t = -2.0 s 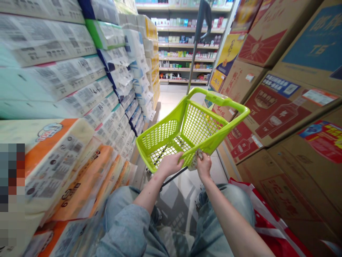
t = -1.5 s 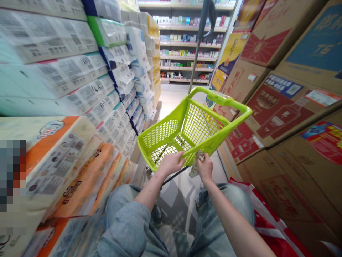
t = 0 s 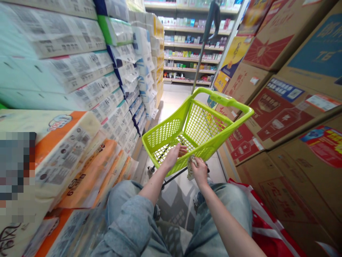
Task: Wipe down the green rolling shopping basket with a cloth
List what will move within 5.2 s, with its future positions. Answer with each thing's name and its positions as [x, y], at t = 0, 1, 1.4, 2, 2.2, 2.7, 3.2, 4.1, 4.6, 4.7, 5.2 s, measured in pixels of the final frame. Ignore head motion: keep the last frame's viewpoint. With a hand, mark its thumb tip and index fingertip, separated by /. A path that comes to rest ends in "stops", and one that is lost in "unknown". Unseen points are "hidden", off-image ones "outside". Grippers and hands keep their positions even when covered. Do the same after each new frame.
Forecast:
patterned cleaning cloth: [191, 167] [190, 167] [187, 168] [183, 172] [183, 175] [181, 175] [181, 180] [181, 173] [195, 161] [197, 156] [209, 141]
left hand: [179, 143]/[187, 149] [172, 140]/[182, 145] [174, 155]/[173, 161] [177, 155]/[173, 162] [177, 156]/[173, 161] [176, 154]/[175, 160] [175, 153]/[179, 156] [181, 154]/[182, 157] [183, 154]/[182, 159] [184, 155]/[182, 160] [185, 158]/[182, 162]
right hand: [192, 161]/[190, 159] [190, 161]/[187, 158] [187, 162]/[185, 159] [182, 168]/[179, 164] [184, 169]/[182, 165] [181, 168]/[179, 166] [182, 177]/[181, 171] [184, 170]/[181, 165] [198, 162]/[197, 153] [198, 158]/[198, 148] [211, 140]/[207, 136]

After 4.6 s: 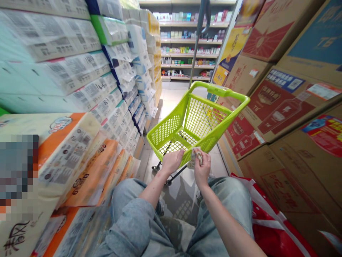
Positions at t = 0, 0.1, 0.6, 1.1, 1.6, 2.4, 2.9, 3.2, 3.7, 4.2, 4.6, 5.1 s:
patterned cleaning cloth: [194, 157] [197, 151] [209, 137] [213, 127] [196, 148] [184, 159] [193, 159] [195, 165] [198, 170] [188, 177] [201, 174] [212, 158]
left hand: [182, 150]/[183, 155] [183, 151]/[183, 156] [185, 155]/[182, 158] [187, 154]/[184, 157] [182, 148]/[184, 149] [173, 150]/[171, 154] [183, 152]/[180, 157] [189, 154]/[184, 159] [188, 153]/[181, 158] [189, 157]/[185, 158] [192, 159]/[188, 161] [196, 161]/[190, 167]
right hand: [197, 158]/[197, 149] [198, 153]/[197, 144] [211, 135]/[206, 131] [215, 125]/[213, 125] [196, 144]/[193, 143] [187, 154]/[183, 150] [196, 154]/[192, 147] [197, 164]/[194, 156] [204, 166]/[202, 161] [193, 170]/[193, 167] [207, 163]/[206, 160] [214, 148]/[211, 145]

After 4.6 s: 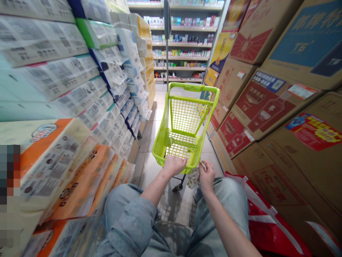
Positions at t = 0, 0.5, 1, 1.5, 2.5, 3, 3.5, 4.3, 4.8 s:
green rolling shopping basket: [183, 127] [183, 129] [181, 130] [182, 130] [181, 129] [179, 129] [176, 127] [174, 125] [173, 125]
patterned cleaning cloth: [196, 175] [206, 158] [198, 173] [194, 175] [202, 171] [205, 159] [194, 167] [181, 173] [198, 167]
left hand: [186, 160]/[182, 163] [190, 163]/[184, 168] [186, 161]/[180, 166] [187, 160]/[181, 166] [191, 158]/[184, 164] [180, 155]/[175, 160] [181, 156]/[175, 162] [184, 157]/[179, 161] [185, 156]/[177, 162]
right hand: [200, 164]/[199, 161] [206, 148]/[204, 145] [200, 168]/[200, 166] [196, 175]/[198, 171] [203, 168]/[204, 165] [205, 160]/[202, 153] [194, 164]/[194, 162] [183, 171]/[180, 166] [202, 166]/[201, 162]

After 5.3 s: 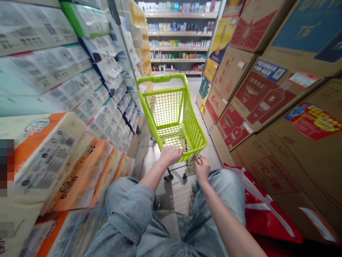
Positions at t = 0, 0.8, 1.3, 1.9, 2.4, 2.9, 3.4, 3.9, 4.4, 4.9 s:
green rolling shopping basket: [170, 119] [171, 118] [171, 117] [170, 117] [166, 118] [163, 119] stops
patterned cleaning cloth: [192, 164] [192, 162] [187, 167] [190, 162] [185, 165] [183, 167] [179, 168] [184, 165] [201, 151] [184, 153]
left hand: [183, 149]/[176, 154] [185, 147]/[180, 154] [178, 143]/[174, 149] [181, 142]/[177, 148] [181, 142]/[176, 147] stops
right hand: [196, 159]/[195, 159] [195, 161]/[191, 154] [191, 161]/[194, 158] [192, 160]/[191, 155] [188, 160]/[186, 154] [185, 162]/[184, 157] [181, 163]/[179, 159] [188, 164]/[187, 156] [201, 148]/[196, 142] [186, 153]/[183, 150]

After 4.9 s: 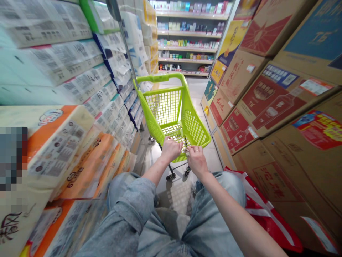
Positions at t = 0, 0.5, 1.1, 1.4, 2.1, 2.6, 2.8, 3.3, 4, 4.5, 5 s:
green rolling shopping basket: [170, 119] [171, 119] [173, 119] [172, 119] [168, 120] [164, 121] [162, 120] [163, 120] [164, 119] [163, 118] [163, 121]
patterned cleaning cloth: [188, 153] [191, 158] [201, 156] [199, 157] [198, 160] [198, 162] [195, 161] [200, 159] [194, 161] [195, 161] [199, 152]
left hand: [183, 143]/[178, 149] [185, 146]/[185, 145] [184, 148]/[180, 144] [187, 149]/[182, 144] [192, 148]/[187, 145] [193, 147]/[190, 145] [193, 147]/[190, 145] [193, 146]/[191, 145] [193, 146]/[190, 145] [192, 146]/[191, 145] [181, 143]/[184, 138]
right hand: [190, 153]/[186, 149] [190, 152]/[190, 152] [200, 148]/[198, 148] [200, 147]/[198, 147] [203, 156]/[202, 148] [205, 156]/[203, 154] [201, 154]/[201, 154] [205, 150]/[208, 152] [198, 158]/[199, 158] [205, 155]/[206, 154] [199, 149]/[197, 143]

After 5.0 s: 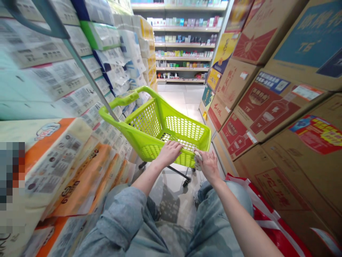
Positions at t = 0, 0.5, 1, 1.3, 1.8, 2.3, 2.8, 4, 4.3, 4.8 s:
green rolling shopping basket: [161, 130] [161, 130] [164, 131] [168, 133] [172, 135] stops
patterned cleaning cloth: [198, 160] [196, 155] [179, 148] [189, 148] [177, 148] [203, 148] [209, 147] [203, 164] [193, 157] [200, 163]
left hand: [180, 151]/[182, 146] [170, 143]/[168, 144] [173, 146]/[174, 142] [165, 143]/[161, 143] [172, 145]/[169, 144] [169, 144]/[166, 145] [164, 143]/[159, 143] [169, 144]/[164, 144] stops
right hand: [198, 157]/[196, 151] [195, 151]/[194, 146] [177, 146]/[176, 141] [187, 146]/[186, 141] [178, 145]/[176, 140] [202, 145]/[201, 142] [209, 144]/[207, 140] [208, 157]/[210, 156] [197, 153]/[196, 150] [204, 155]/[203, 152]

